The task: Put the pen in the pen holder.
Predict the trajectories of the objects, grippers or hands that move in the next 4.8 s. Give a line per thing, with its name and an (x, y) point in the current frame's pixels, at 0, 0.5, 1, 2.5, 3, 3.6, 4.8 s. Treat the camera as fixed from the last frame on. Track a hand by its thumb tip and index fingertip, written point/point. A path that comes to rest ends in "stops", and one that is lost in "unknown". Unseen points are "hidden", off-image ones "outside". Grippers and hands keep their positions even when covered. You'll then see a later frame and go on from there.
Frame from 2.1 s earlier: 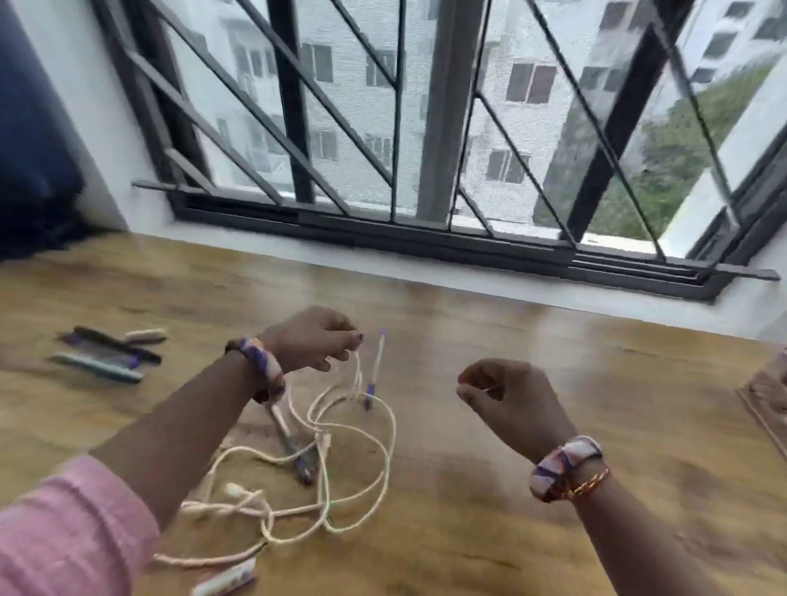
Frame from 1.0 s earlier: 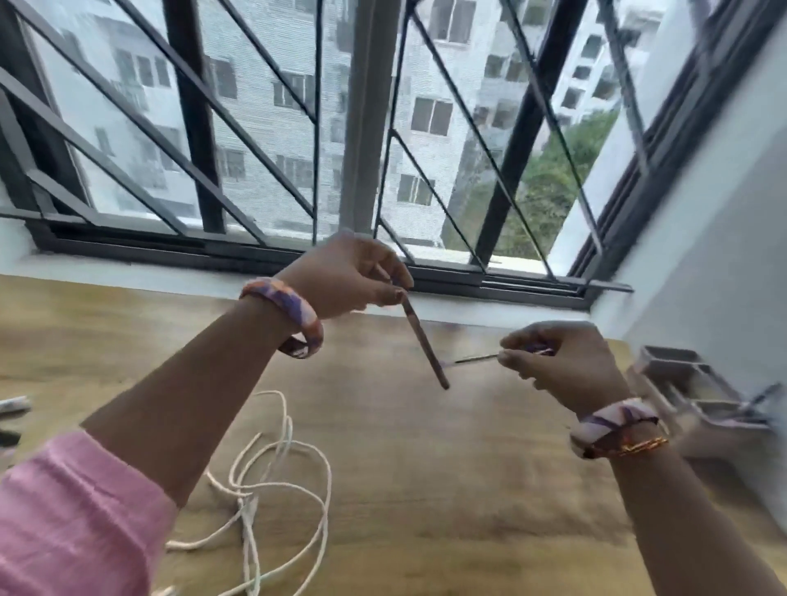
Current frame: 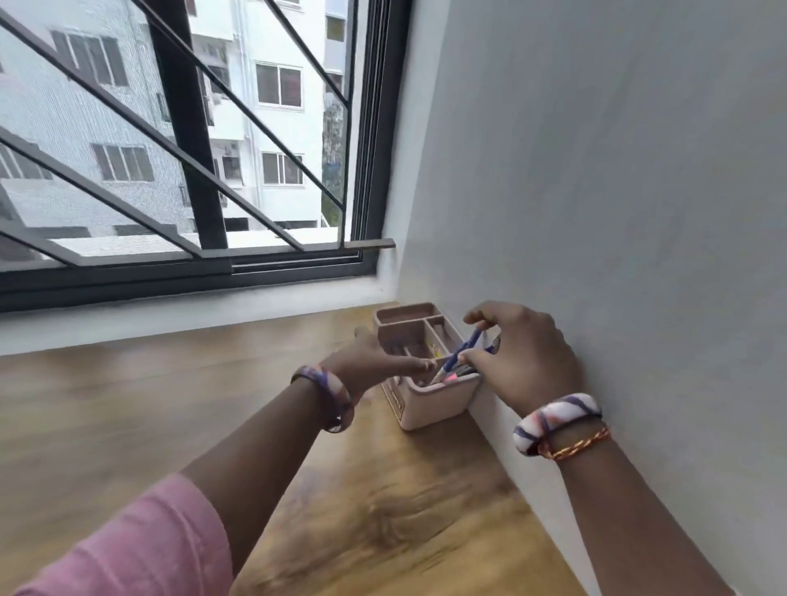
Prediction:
white pen with blue cap: (459, 355) (439, 362) hidden hidden hidden (445, 355) hidden
clear pen with blue ends: hidden hidden hidden hidden outside (387, 291) hidden
light blue pen: hidden hidden hidden hidden outside (471, 298) (436, 374)
left hand: (444, 371)/(422, 353) (390, 369)/(383, 385) outside unknown
right hand: (463, 350)/(459, 317) (435, 377)/(437, 351) outside unknown

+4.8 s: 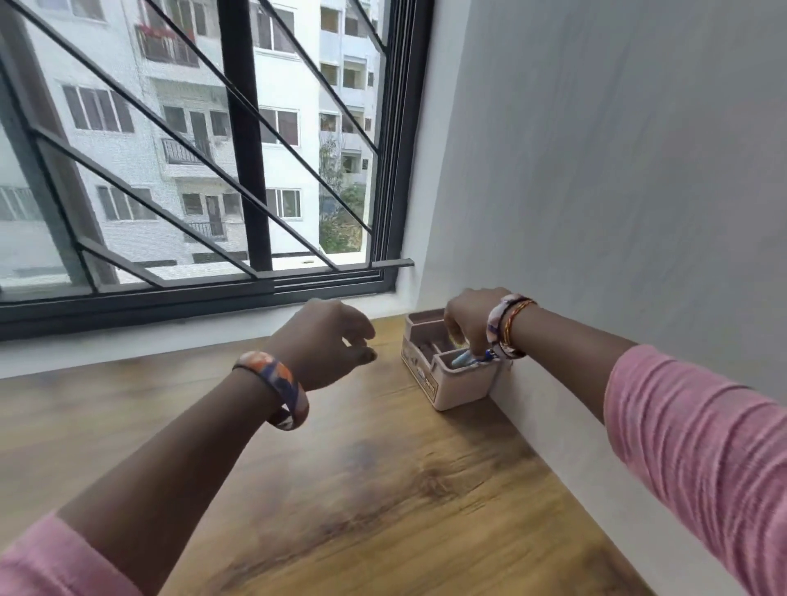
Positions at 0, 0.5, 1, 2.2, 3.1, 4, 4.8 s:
light blue pen: (466, 358) (461, 354) (448, 343) hidden hidden (478, 351) (478, 351)
black marker pen: outside outside outside outside outside (420, 277) (395, 314)
black marker pen: outside outside outside outside outside (469, 272) (399, 315)
left hand: (376, 349)/(376, 331) (287, 400)/(291, 379) (250, 438)/(263, 413) outside outside (413, 274)/(420, 256) (199, 414)/(201, 405)
right hand: (479, 349)/(460, 340) (471, 334)/(461, 327) (447, 332)/(451, 329) outside outside (484, 268)/(475, 248) (275, 402)/(266, 392)

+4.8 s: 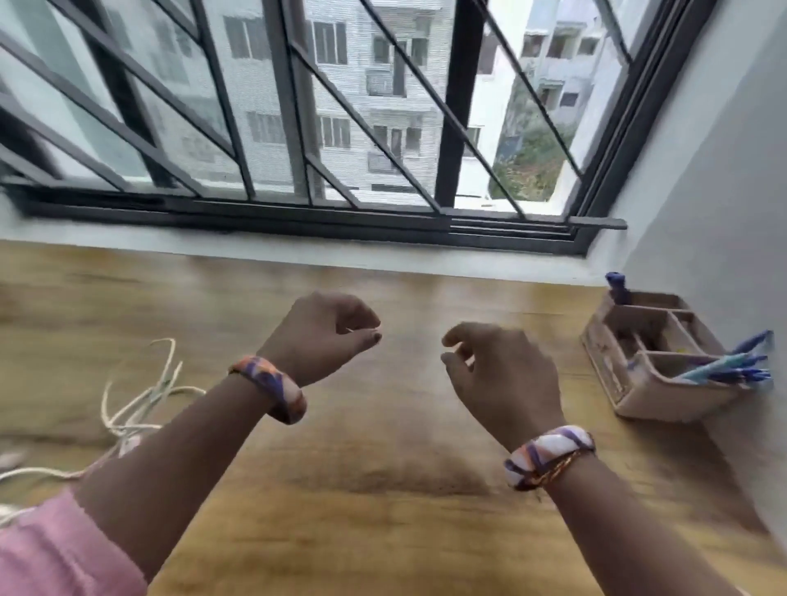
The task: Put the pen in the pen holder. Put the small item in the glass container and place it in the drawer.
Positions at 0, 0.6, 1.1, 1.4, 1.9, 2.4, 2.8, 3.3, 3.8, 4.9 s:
white battery: outside outside (9, 472) outside outside outside stops
left hand: (377, 334)/(380, 326) outside outside outside outside outside outside outside outside outside
right hand: (445, 346)/(438, 333) outside (7, 456)/outside outside outside outside outside outside outside outside

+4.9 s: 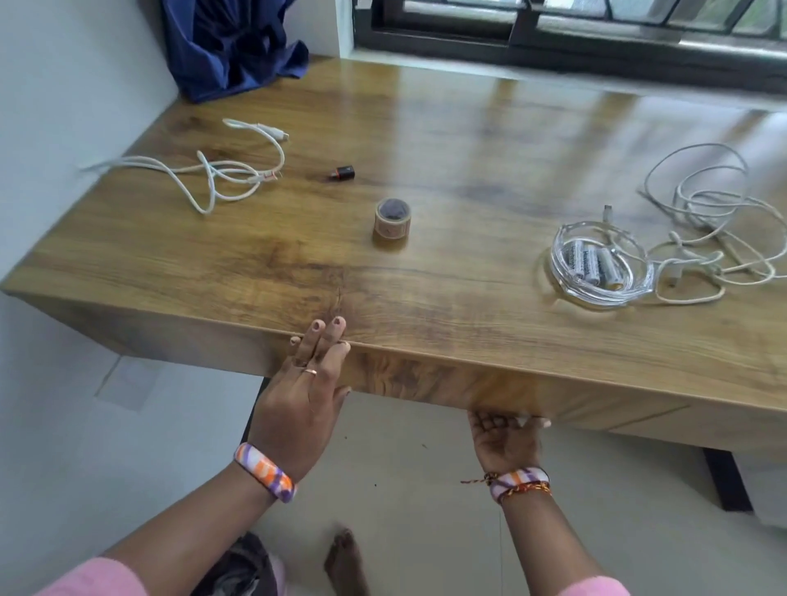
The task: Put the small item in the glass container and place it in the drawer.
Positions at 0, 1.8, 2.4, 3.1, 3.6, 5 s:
round glass dish: (599, 263) (599, 263) (599, 263) (599, 263) (599, 263) (579, 299)
wooden drawer: (369, 372) (355, 398) (340, 362) (313, 476) (308, 525) (304, 523)
left hand: (343, 380)/(338, 336) (318, 452)/(335, 469) (382, 480)/(338, 473) outside outside (522, 391)/(527, 400)
right hand: (544, 415)/(497, 393) (557, 499)/(517, 507) (530, 550)/(547, 514) outside outside (602, 317)/(597, 338)

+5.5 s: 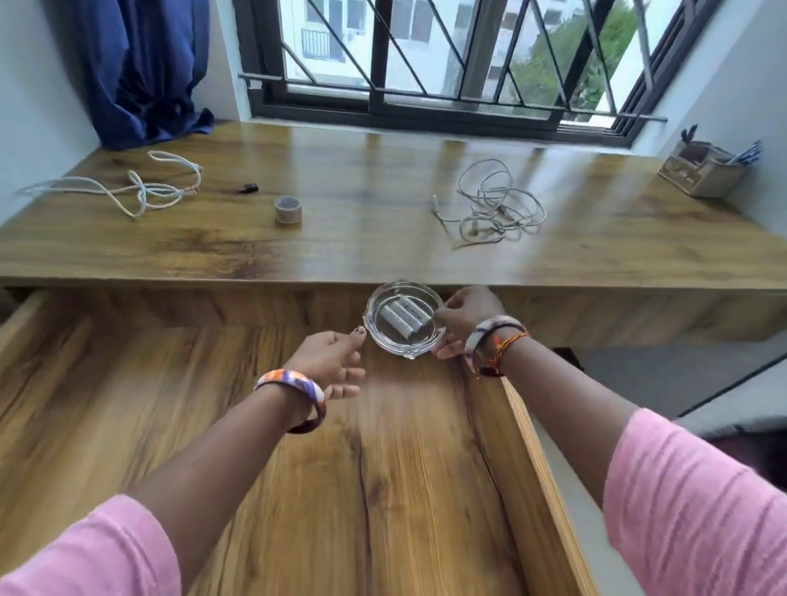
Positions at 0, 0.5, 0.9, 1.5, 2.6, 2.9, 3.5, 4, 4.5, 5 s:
round glass dish: (405, 318) (438, 532) outside outside stops
small tape roll: (288, 210) (288, 210) (288, 210) (288, 210) (288, 210) (288, 210) (288, 210) (288, 210) (288, 210) (332, 232)
black binder clip: (248, 188) (248, 188) (248, 188) (248, 188) (248, 188) (248, 188) (248, 188) (248, 188) (248, 188) (282, 232)
left hand: (366, 331)/(364, 347) (394, 548)/(392, 540) outside outside (426, 543)/(428, 543) (523, 383)/(501, 392) (507, 400)/(497, 400) (458, 331)/(444, 334) (243, 193)/(252, 179) (280, 235)/(280, 229)
right hand: (436, 326)/(438, 327) (473, 468)/(489, 476) (504, 477)/(505, 481) (504, 525)/(522, 540) (517, 484)/(505, 450) (546, 400)/(500, 350) (529, 381)/(488, 370) (478, 299)/(465, 313) (315, 222)/(283, 210) (350, 235)/(332, 236)

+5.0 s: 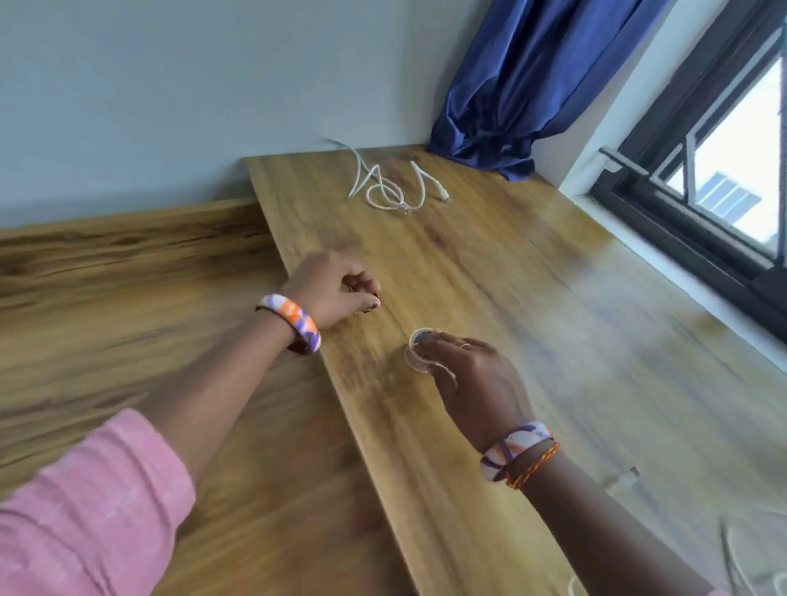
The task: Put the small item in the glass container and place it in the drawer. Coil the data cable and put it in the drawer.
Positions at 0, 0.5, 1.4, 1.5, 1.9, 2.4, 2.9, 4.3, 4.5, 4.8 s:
small tape roll: (423, 350) outside outside outside outside hidden hidden hidden hidden hidden
black binder clip: (370, 300) outside outside outside outside hidden hidden hidden hidden hidden
white data cable: (744, 559) (744, 559) (744, 559) (744, 559) (744, 559) (744, 559) (650, 594) outside outside outside
left hand: (374, 302)/(378, 296) outside outside outside outside (262, 573)/(275, 547) outside/(646, 575) unknown
right hand: (433, 374)/(412, 354) outside outside outside outside outside outside unknown

